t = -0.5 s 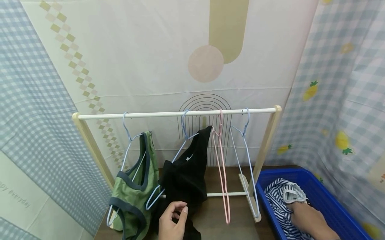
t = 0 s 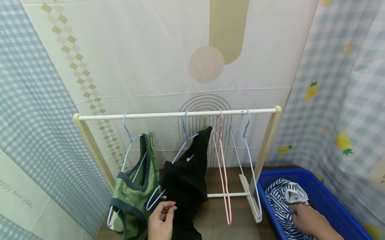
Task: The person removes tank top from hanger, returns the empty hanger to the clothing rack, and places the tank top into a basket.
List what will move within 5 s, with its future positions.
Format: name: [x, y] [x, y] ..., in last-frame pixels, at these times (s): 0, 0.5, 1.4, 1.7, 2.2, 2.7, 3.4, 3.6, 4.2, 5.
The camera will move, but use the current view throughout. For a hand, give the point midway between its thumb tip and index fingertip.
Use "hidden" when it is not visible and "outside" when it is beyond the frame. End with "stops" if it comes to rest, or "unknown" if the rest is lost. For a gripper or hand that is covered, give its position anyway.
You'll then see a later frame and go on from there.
navy and white striped garment: [285, 204] [286, 203] [294, 206] stops
black tank top: [185, 184] [185, 186] [185, 187] [185, 187] [188, 187] [191, 188] [191, 188] [191, 187] [192, 186] [193, 195]
light blue wire hanger: [178, 157] [178, 157] [181, 160] [181, 160] [185, 160] [189, 160] [190, 160] [190, 160] [190, 157] [188, 175]
left hand: [176, 204] [161, 197] [163, 184] [168, 175] [180, 162] [190, 164] [192, 165] [192, 165] [192, 162] [192, 185]
right hand: [293, 214] [293, 213] [269, 208] [260, 215] [247, 222] [245, 224] [246, 226] [245, 226] [246, 226] [247, 229]

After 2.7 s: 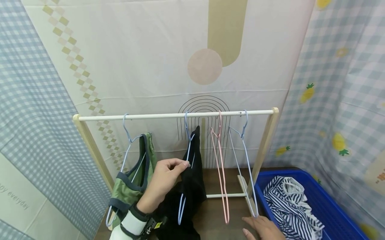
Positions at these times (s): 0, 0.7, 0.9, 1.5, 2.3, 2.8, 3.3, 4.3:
black tank top: [189, 188] [190, 188] [190, 187] [190, 186] [192, 195] stops
light blue wire hanger: [188, 160] [189, 160] [189, 160] [189, 157] [187, 175] [186, 188] [183, 189] [187, 190]
left hand: [189, 164] [190, 165] [191, 165] [191, 163] [191, 185] [193, 204] [191, 203] [197, 208]
right hand: [244, 224] [244, 226] [243, 226] [244, 226] [245, 229] [242, 232] [238, 230] [205, 222]

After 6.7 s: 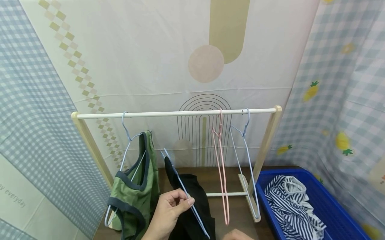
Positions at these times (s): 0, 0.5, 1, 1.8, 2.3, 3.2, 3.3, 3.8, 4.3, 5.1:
black tank top: [195, 205] [196, 206] [197, 206] [192, 204] [193, 203] [193, 203] [193, 203] [188, 201] [184, 199] [183, 200]
light blue wire hanger: [186, 193] [186, 191] [185, 192] [184, 198] [183, 199] [184, 200] [184, 200] [185, 201] [186, 203] [191, 206]
left hand: [194, 202] [194, 198] [191, 198] [185, 213] [184, 215] [184, 218] [184, 219] [185, 223] [184, 226] [185, 235]

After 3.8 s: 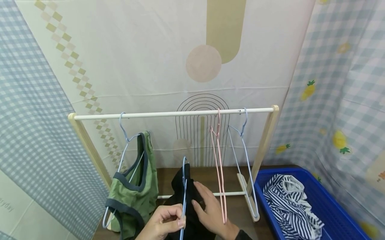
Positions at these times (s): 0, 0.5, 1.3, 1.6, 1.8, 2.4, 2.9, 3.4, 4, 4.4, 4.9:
black tank top: [186, 201] [182, 199] [182, 200] [182, 200] [183, 201] [191, 202] [192, 204] [192, 207] [191, 211] stops
light blue wire hanger: [184, 201] [185, 203] [189, 206] [189, 206] [188, 205] [187, 203] [180, 203] [178, 200] [178, 197] [177, 191] [178, 190]
left hand: [184, 223] [183, 226] [183, 235] [183, 235] [182, 234] [178, 231] [168, 227] [163, 223] [165, 217] [170, 210] [171, 208]
right hand: [195, 191] [190, 182] [191, 177] [192, 180] [193, 179] [199, 172] [210, 169] [214, 179] [210, 209] [209, 227] [206, 229]

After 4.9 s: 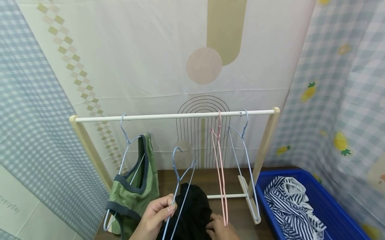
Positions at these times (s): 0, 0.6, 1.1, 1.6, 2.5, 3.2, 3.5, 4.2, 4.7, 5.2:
light blue wire hanger: [179, 192] [184, 188] [188, 175] [197, 172] [188, 170] [184, 169] [184, 169] [189, 168] stops
left hand: [172, 210] [181, 203] [190, 179] [196, 172] [190, 165] [188, 166] [188, 167] [184, 172] [180, 180] [178, 184]
right hand: [207, 231] [207, 231] [207, 232] [208, 232] [208, 233] [206, 234] [203, 233] [210, 232] [211, 230] [219, 224]

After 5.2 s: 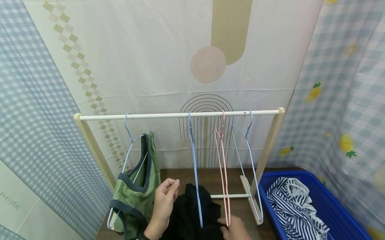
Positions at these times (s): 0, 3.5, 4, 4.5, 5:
black tank top: [195, 214] hidden hidden [317, 183] [304, 196]
left hand: [181, 183] [176, 193] [176, 195] [177, 198] [176, 200]

